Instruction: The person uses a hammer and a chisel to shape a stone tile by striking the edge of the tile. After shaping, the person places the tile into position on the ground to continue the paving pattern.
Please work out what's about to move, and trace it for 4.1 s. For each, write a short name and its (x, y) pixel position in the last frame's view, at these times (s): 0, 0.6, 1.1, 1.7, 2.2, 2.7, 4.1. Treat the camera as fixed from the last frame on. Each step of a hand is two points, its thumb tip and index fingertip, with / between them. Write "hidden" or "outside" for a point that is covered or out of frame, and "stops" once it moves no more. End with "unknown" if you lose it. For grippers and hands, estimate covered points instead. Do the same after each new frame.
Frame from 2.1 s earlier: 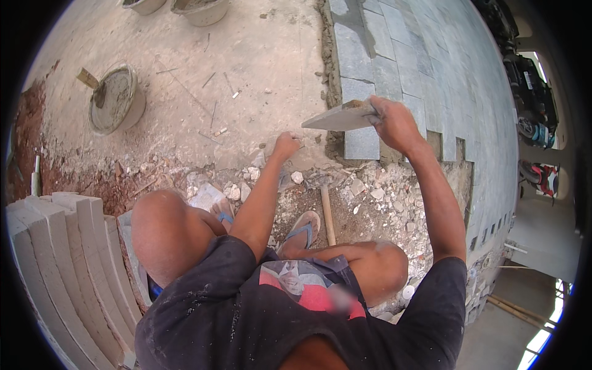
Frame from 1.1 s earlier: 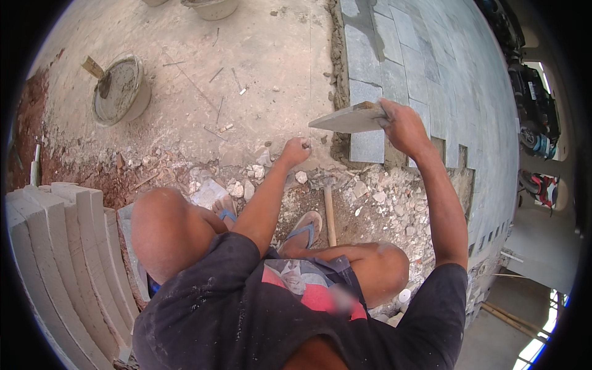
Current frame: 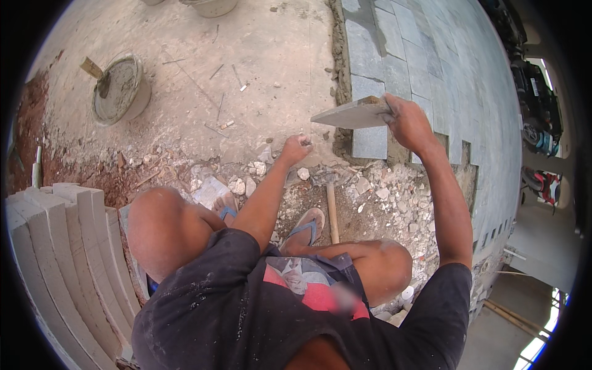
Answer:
grey rectangular stone tile: (353, 114) (354, 115) (352, 113) (351, 112) (350, 111) (351, 119) (348, 124)
right hand: (390, 113)/(387, 104) (392, 114)/(385, 103) (391, 113)/(384, 103) (382, 111)/(383, 100) (384, 110)/(382, 99) (387, 118)/(377, 105) (383, 125)/(379, 119)

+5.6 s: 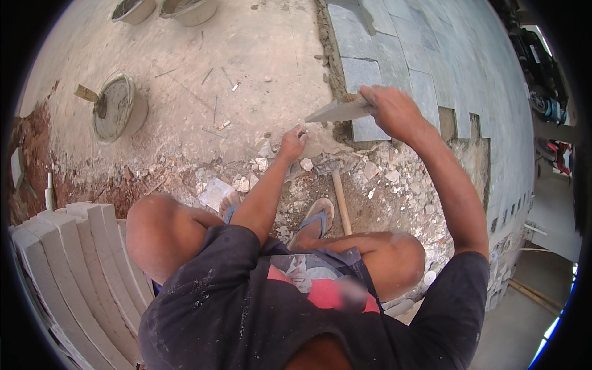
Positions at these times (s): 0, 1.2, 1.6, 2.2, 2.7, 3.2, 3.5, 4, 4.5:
grey rectangular stone tile: (341, 110) (338, 110) (363, 109) (413, 200) (391, 209) stops
hammer with wooden handle: (339, 191) (339, 191) (339, 191) (339, 191) (339, 191) (339, 180) (345, 143) (336, 141) (343, 129)
right hand: (377, 105)/(365, 93) (374, 106)/(362, 97) (405, 117)/(407, 104) (439, 227)/(443, 222) (386, 221)/(393, 218) (337, 200)/(341, 197) (342, 175)/(348, 166) (339, 169)/(348, 159) (350, 160)/(357, 148)

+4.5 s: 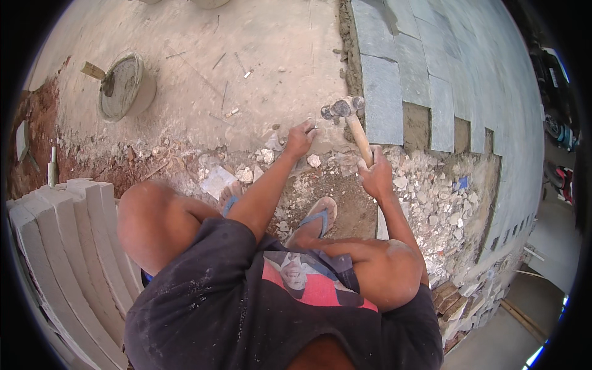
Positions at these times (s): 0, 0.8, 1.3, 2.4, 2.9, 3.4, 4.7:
hammer with wooden handle: (356, 129) (336, 140) (341, 133) (342, 140) (356, 183) (362, 187) (362, 187)
left hand: (318, 131)/(314, 125) (321, 134)/(319, 128) (319, 131)/(318, 124) (319, 130)/(317, 124) (320, 131)/(316, 127) (311, 124)/(311, 125) (309, 123)/(308, 126)
right hand: (360, 162)/(368, 150) (353, 165)/(361, 155) (354, 163)/(362, 152) (355, 168)/(363, 154) (353, 204)/(360, 196) (339, 166)/(340, 160) (313, 128)/(309, 126)

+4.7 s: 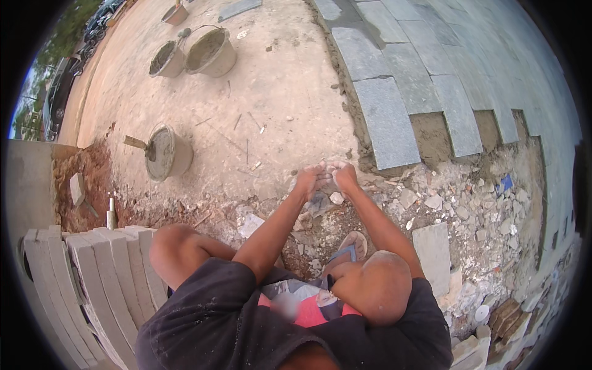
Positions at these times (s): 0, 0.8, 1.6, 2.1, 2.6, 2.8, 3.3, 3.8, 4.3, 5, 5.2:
grey rectangular stone tile: (432, 256) (432, 256) (432, 256) (432, 256) (432, 256) (432, 256) (432, 256) (432, 256) (432, 256) (429, 245) (439, 242)
left hand: (323, 163)/(325, 166) (322, 162)/(324, 166) (318, 161)/(321, 165) (316, 163)/(321, 166) (317, 162)/(323, 164) (319, 161)/(323, 165) (321, 162)/(325, 165) (319, 161)/(323, 165) (312, 158)/(316, 161) (325, 145)/(326, 149) (361, 148)/(357, 149)
right hand: (329, 167)/(325, 166) (380, 190)/(380, 188) (341, 176)/(338, 176) (325, 167)/(323, 169) (325, 168)/(323, 167) (327, 167)/(324, 167) (327, 166)/(324, 166) (334, 171)/(330, 169) (433, 224)/(444, 216) (450, 232)/(455, 229) (466, 233)/(469, 228)

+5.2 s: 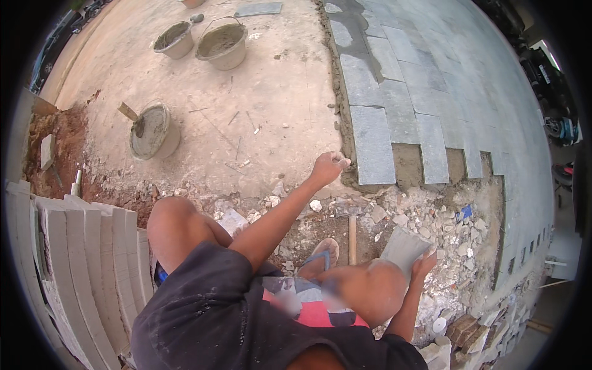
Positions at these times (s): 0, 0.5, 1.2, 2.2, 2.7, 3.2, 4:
grey rectangular stone tile: (404, 252) (391, 228) (370, 144) (352, 143) (353, 143) (352, 143) (377, 147)
left hand: (346, 163)/(341, 163) (400, 207)/(397, 190) (376, 123)/(368, 108) (357, 128)/(351, 112) (358, 128)/(353, 112) (358, 128)/(353, 112) (379, 106)/(370, 99)
right hand: (428, 246)/(430, 243) (436, 206)/(423, 201) (434, 205)/(441, 194) (428, 221)/(434, 210) (427, 222)/(432, 211) (424, 220)/(429, 210) (383, 178)/(394, 167)

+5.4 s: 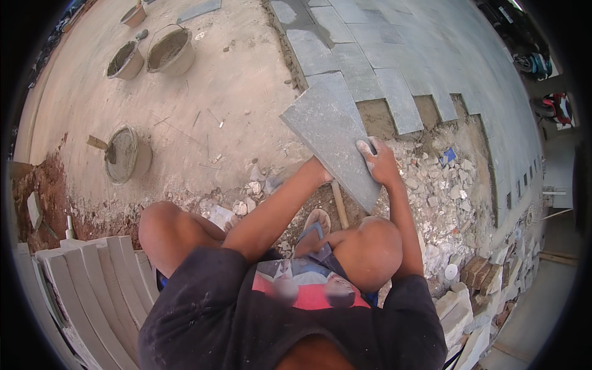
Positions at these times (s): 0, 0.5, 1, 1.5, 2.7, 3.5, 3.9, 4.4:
grey rectangular stone tile: (335, 137) (364, 164) (392, 197) (349, 163) (304, 100) (305, 103) stops
left hand: (343, 132)/(357, 134) (318, 149)/(318, 153) (296, 166)/(290, 168) (352, 123)/(339, 105) (317, 67)/(303, 59) (321, 76)/(306, 68) stops
right hand: (360, 144)/(367, 141) (388, 170)/(384, 172) (396, 213)/(388, 215) (373, 168)/(369, 176) (420, 210)/(427, 193) (398, 206)/(405, 191) (395, 201)/(401, 187) (345, 191)/(354, 185)

